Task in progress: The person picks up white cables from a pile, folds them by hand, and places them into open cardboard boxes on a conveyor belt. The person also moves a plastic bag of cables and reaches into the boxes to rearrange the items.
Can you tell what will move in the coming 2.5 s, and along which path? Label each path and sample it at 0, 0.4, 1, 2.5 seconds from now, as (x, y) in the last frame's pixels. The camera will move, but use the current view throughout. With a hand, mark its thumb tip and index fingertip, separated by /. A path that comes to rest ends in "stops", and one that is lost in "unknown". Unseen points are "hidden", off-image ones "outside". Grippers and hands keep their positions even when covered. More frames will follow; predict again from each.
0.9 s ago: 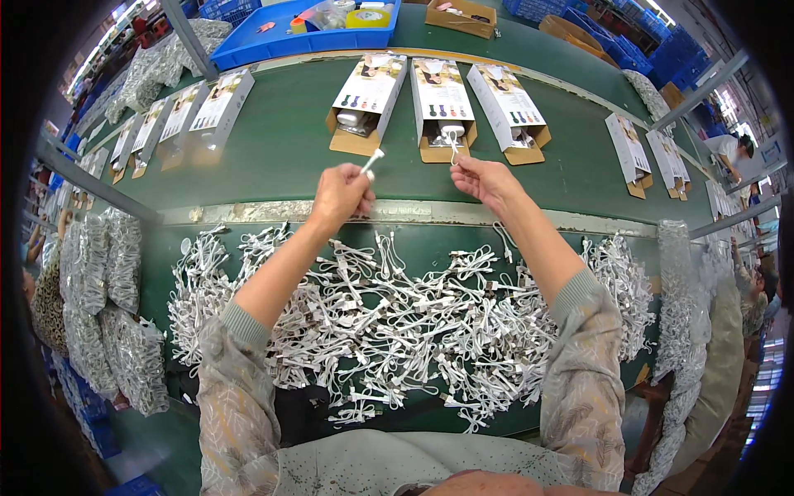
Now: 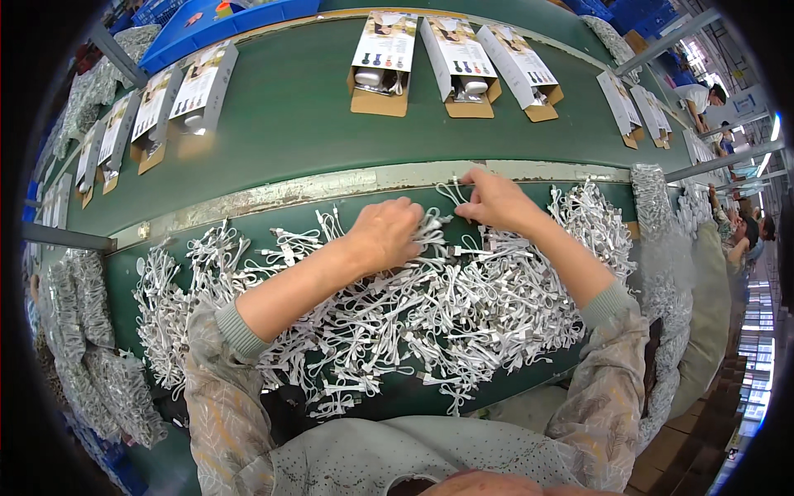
folded white cable: (453, 193) (348, 212) (229, 130) hidden
small bunch of white cables: (429, 228) (284, 238) (191, 264) (230, 159)
left hand: (412, 244)/(408, 220) (284, 255)/(283, 260) (191, 270)/(198, 272) (226, 172)/(226, 174)
right hand: (462, 209)/(468, 183) (371, 207)/(376, 209) (244, 129)/(245, 131) (310, 97)/(312, 97)

